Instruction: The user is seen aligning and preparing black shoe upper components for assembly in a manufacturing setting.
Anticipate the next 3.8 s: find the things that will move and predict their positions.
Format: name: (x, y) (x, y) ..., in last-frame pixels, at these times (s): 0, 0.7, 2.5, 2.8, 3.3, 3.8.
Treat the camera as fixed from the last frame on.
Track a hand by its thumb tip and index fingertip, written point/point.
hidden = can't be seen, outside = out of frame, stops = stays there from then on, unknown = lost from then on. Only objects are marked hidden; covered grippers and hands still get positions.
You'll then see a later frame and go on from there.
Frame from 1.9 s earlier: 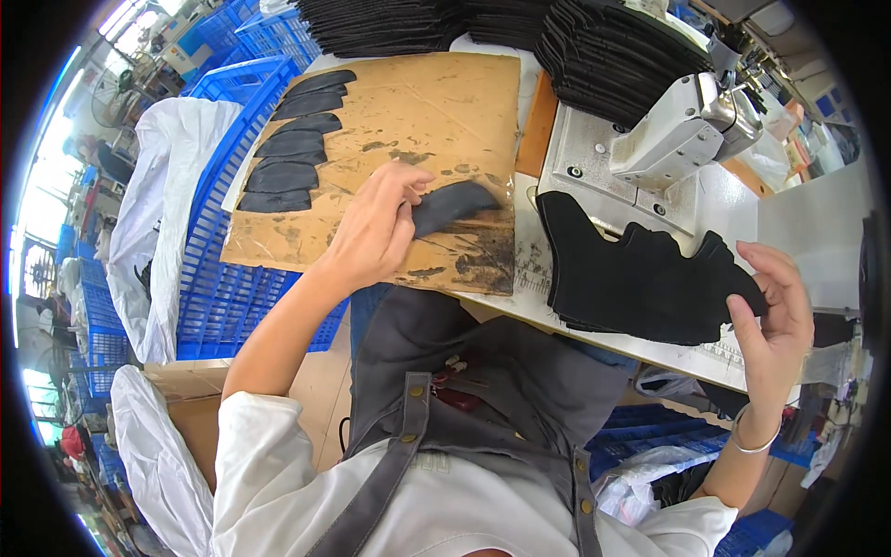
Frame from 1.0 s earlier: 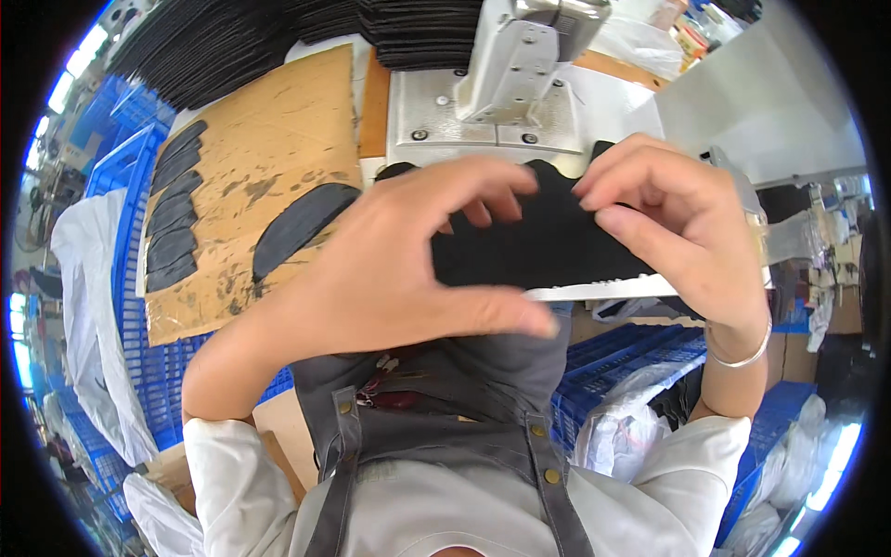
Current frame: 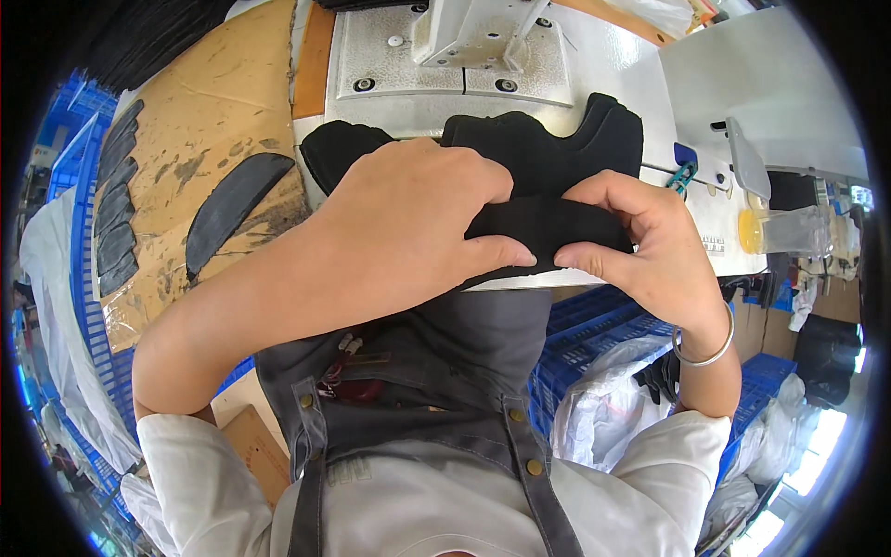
large black shoe upper panel: (518, 159) (518, 159) (518, 159) (550, 168) outside outside
small black curved reinforcement piece: (536, 230) (511, 232) (529, 216) (545, 213) hidden hidden
left hand: (520, 259)/(466, 213) (468, 245)/(419, 214) (488, 328)/(572, 221) (492, 253)/(536, 164) unknown
right hand: (561, 257)/(573, 215) (547, 265)/(569, 196) (606, 237)/(611, 187) (626, 222)/(640, 182) (614, 246)/(618, 223) (584, 264)/(578, 243)

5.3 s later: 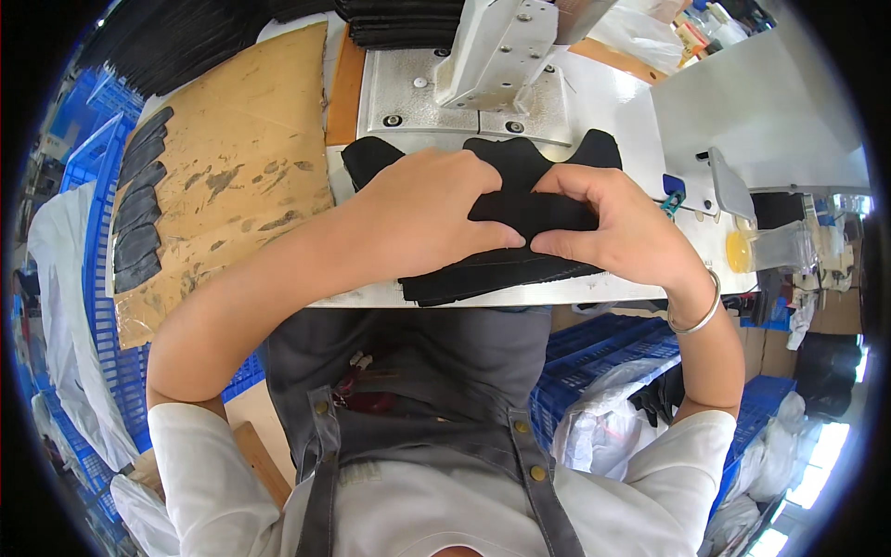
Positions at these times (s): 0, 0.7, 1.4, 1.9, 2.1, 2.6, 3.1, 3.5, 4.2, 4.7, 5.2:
large black shoe upper panel: (512, 174) (512, 174) (512, 174) (512, 174) (512, 174) (512, 174) (512, 174) (509, 196) outside stops
small black curved reinforcement piece: (526, 216) (528, 220) (495, 234) (522, 237) (527, 253) (527, 253) (527, 253) (517, 219) hidden hidden hidden
small black curved reinforcement piece: (138, 273) (138, 273) (138, 273) (138, 273) (138, 273) (138, 273) (138, 273) (138, 273) (146, 266) (153, 260) (145, 249)
left hand: (510, 237)/(471, 199) (514, 248)/(473, 205) (459, 237)/(417, 222) (491, 273)/(531, 167) (518, 329)/(562, 193) (502, 345)/(562, 244) (504, 342)/(542, 213) (456, 295)/(462, 168) outside (161, 260)/(156, 237) (141, 264)/(137, 239)
right hand: (539, 245)/(538, 205) (540, 248)/(542, 203) (537, 254)/(546, 199) (541, 250)/(556, 205) (556, 240)/(578, 216) (577, 227)/(600, 227) (585, 255)/(583, 206) (613, 226)/(602, 181) (562, 257)/(543, 214) (566, 250)/(535, 210) (366, 319)/(325, 291)

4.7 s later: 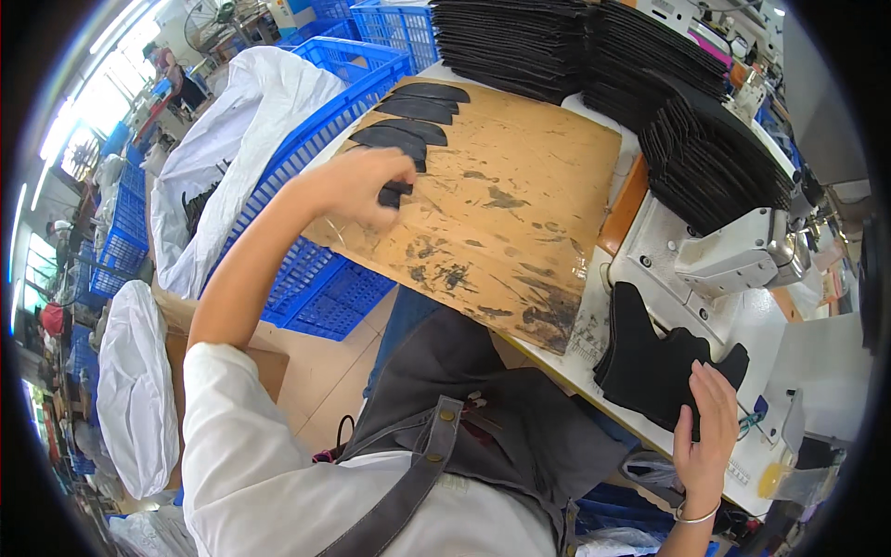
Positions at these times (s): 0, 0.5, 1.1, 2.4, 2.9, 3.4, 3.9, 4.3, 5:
small black curved reinforcement piece: hidden hidden (504, 251) (530, 264) (520, 267) (502, 262) (322, 153) (526, 284) (630, 290)
small black curved reinforcement piece: hidden hidden (510, 230) (539, 242) (536, 244) (529, 245) (511, 240) (544, 243) hidden
small black curved reinforcement piece: (390, 195) (380, 177) (524, 291) (508, 292) (508, 292) (501, 293) (494, 290) (542, 283) (542, 283)
left hand: (403, 203)/(410, 183) (368, 185)/(382, 164) (517, 301)/(505, 284) (538, 255)/(520, 256) (537, 264)/(524, 260) (513, 241)/(502, 237) (299, 136)/(312, 141) (517, 233)/(528, 244) (624, 274)/(631, 268)
right hand: (687, 413)/(693, 378) (547, 378)/(537, 340) (573, 359)/(577, 328) (541, 289)/(560, 240) (543, 316)/(548, 305) (541, 316)/(562, 257) (549, 314)/(564, 251) (565, 285)/(584, 277) (639, 339)/(619, 278)

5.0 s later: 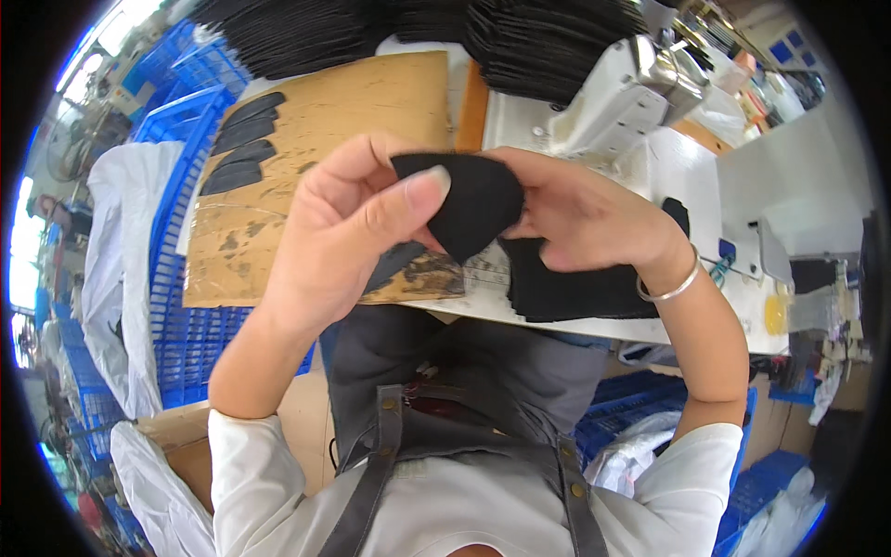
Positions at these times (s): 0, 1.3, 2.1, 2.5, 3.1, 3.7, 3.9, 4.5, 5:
large black shoe upper panel: (592, 283) (592, 283) (592, 283) (592, 283) (592, 283) (592, 283) (592, 283) (636, 231) outside
small black curved reinforcement piece: (466, 202) (615, 269) (611, 270) (597, 271) (609, 287) (622, 284) (622, 284) (618, 272) hidden
left hand: (433, 191)/(449, 179) (596, 280)/(542, 246) (581, 266)/(543, 243) (572, 270)/(543, 251) (582, 320)/(636, 227) (573, 359)/(634, 305) (567, 353)/(633, 303) (553, 251)/(592, 181) outside
right hand: (518, 248)/(461, 193) (624, 295)/(636, 264) (624, 295)/(636, 261) (627, 295)/(641, 266) (630, 287)/(654, 266) (651, 284)/(672, 287) (655, 291)/(671, 279) (690, 289)/(704, 258) (644, 305)/(646, 278)

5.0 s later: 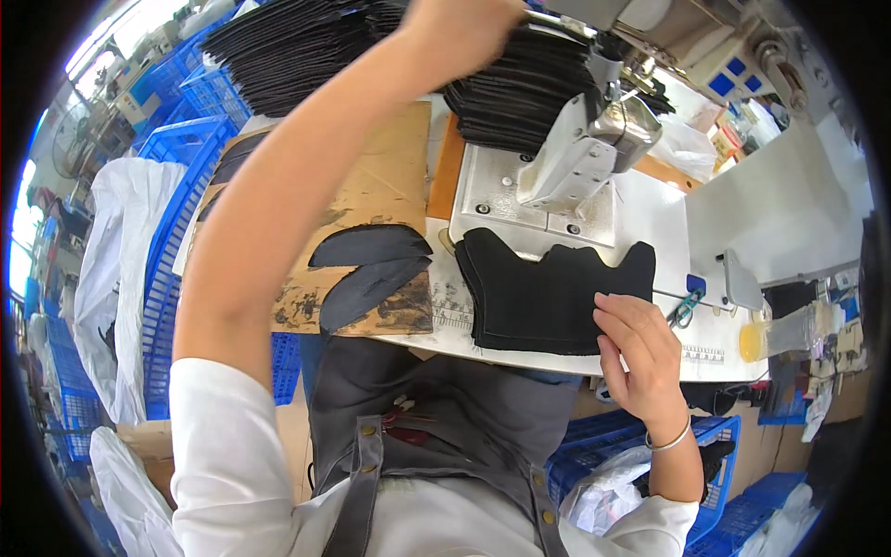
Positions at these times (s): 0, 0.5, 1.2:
large black shoe upper panel: (536, 31) (511, 32) (511, 32)
small black curved reinforcement piece: (369, 245) (405, 244) (250, 177)
left hand: (489, 31)/(485, 22) (416, 248)/(427, 226) (245, 158)/(246, 154)
right hand: (604, 340)/(603, 314) (491, 310)/(475, 288) (414, 271)/(399, 254)

